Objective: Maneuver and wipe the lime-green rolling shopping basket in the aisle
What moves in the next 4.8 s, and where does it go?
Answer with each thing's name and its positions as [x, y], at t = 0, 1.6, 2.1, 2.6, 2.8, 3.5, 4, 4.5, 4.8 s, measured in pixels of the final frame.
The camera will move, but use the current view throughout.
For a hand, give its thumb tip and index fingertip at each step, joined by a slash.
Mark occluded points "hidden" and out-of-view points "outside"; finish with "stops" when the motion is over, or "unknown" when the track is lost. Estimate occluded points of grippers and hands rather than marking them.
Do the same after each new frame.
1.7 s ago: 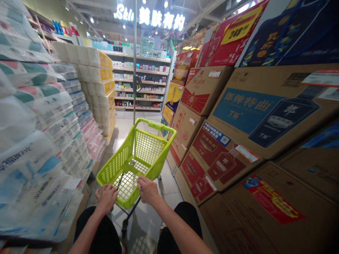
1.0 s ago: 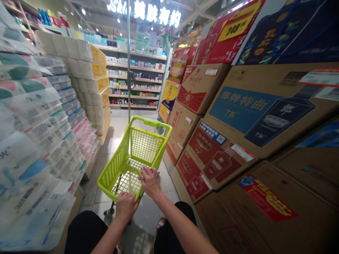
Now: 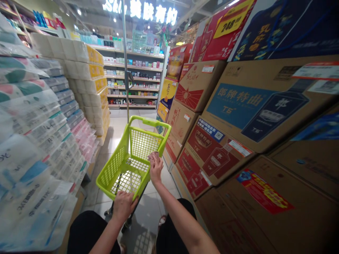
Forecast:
pink cleaning cloth: [153, 157] [159, 154] [158, 158] [161, 176] [153, 189] [146, 201] [151, 207] [144, 208] [151, 198]
left hand: [137, 196]/[133, 200] [106, 177]/[100, 165] [106, 177]/[98, 166] [108, 175]/[98, 164] [144, 184]/[146, 176] [134, 186]/[143, 185] [140, 197]/[141, 190] [141, 198]/[133, 188] [149, 197]/[150, 195]
right hand: [153, 161]/[153, 156] [160, 154]/[157, 152] [157, 159]/[159, 156] [164, 167]/[166, 173] [156, 174]/[156, 181] [162, 192]/[164, 197] [159, 201]/[161, 193] [147, 206]/[146, 203] [149, 195]/[150, 190]

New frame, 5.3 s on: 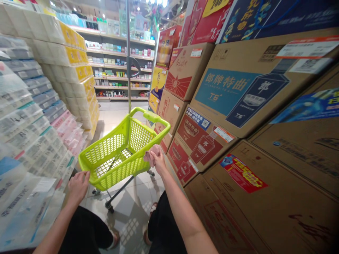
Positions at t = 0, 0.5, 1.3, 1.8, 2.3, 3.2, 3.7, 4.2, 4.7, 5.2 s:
lime-green rolling shopping basket: [122, 150] [122, 150] [126, 149] [128, 147] [132, 146] [133, 147] [132, 146] [133, 149] [132, 149] [130, 150]
pink cleaning cloth: [153, 155] [152, 152] [147, 154] [143, 155] [143, 153] [125, 168] [122, 168] [123, 168] [125, 167] [130, 167]
left hand: [90, 175]/[91, 174] [97, 177]/[87, 166] [96, 175]/[95, 166] [119, 164]/[122, 165] unknown
right hand: [153, 151]/[156, 145] [152, 148]/[153, 144] [151, 157]/[147, 151] [144, 160]/[141, 155] [141, 158]/[139, 155] [125, 171]/[123, 168] [122, 172]/[120, 168] unknown

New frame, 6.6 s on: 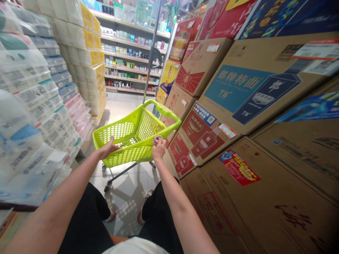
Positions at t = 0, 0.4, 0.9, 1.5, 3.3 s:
pink cleaning cloth: [157, 140] [160, 141] [164, 139] [163, 144] [155, 142]
right hand: [156, 146]/[157, 141] [160, 148]/[160, 142] [164, 147]/[163, 141] [161, 146]/[162, 142] [152, 148]/[154, 142]

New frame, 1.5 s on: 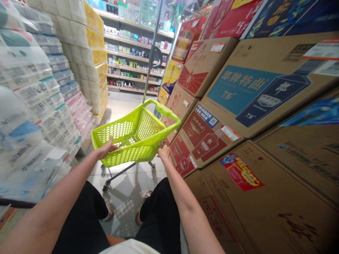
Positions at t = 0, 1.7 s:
pink cleaning cloth: [163, 144] [154, 142]
right hand: [161, 146]/[162, 142] [152, 148]/[154, 142]

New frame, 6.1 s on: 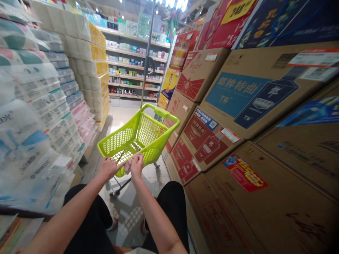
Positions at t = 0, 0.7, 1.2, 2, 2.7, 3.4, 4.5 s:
lime-green rolling shopping basket: [138, 141] [135, 142] [135, 141] [134, 140] [130, 138] stops
pink cleaning cloth: [130, 164] [142, 163] [144, 157] [148, 147] [145, 156] [149, 163] [140, 178]
left hand: [124, 164]/[117, 169] [121, 166]/[115, 170] [120, 169]/[113, 169] [127, 169]/[120, 169] [130, 166]/[123, 167] [131, 164]/[128, 165] [128, 166]/[121, 168]
right hand: [134, 161]/[136, 160] [143, 161]/[144, 158] unknown

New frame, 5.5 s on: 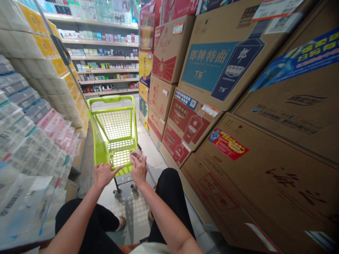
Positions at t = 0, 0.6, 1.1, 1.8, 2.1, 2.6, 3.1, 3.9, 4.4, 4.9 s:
pink cleaning cloth: [136, 156] [136, 158] [137, 150] [120, 162] [133, 159] [113, 164] [131, 158] [135, 156] [132, 165] [136, 169]
left hand: [120, 167]/[113, 171] [123, 167]/[116, 171] [124, 168]/[117, 171] [117, 168]/[114, 168] [119, 170]/[113, 168] [114, 172]/[109, 161] [121, 172]/[112, 160] [124, 173]/[116, 163] [118, 170]/[113, 171] [119, 170]/[113, 171]
right hand: [136, 165]/[132, 156] [136, 166]/[133, 162] [142, 154]/[137, 155] [120, 173]/[117, 166] [134, 167]/[130, 161] [113, 173]/[110, 166] [130, 165]/[129, 163] [136, 161]/[133, 159] [135, 174]/[128, 165] [138, 177]/[134, 169]

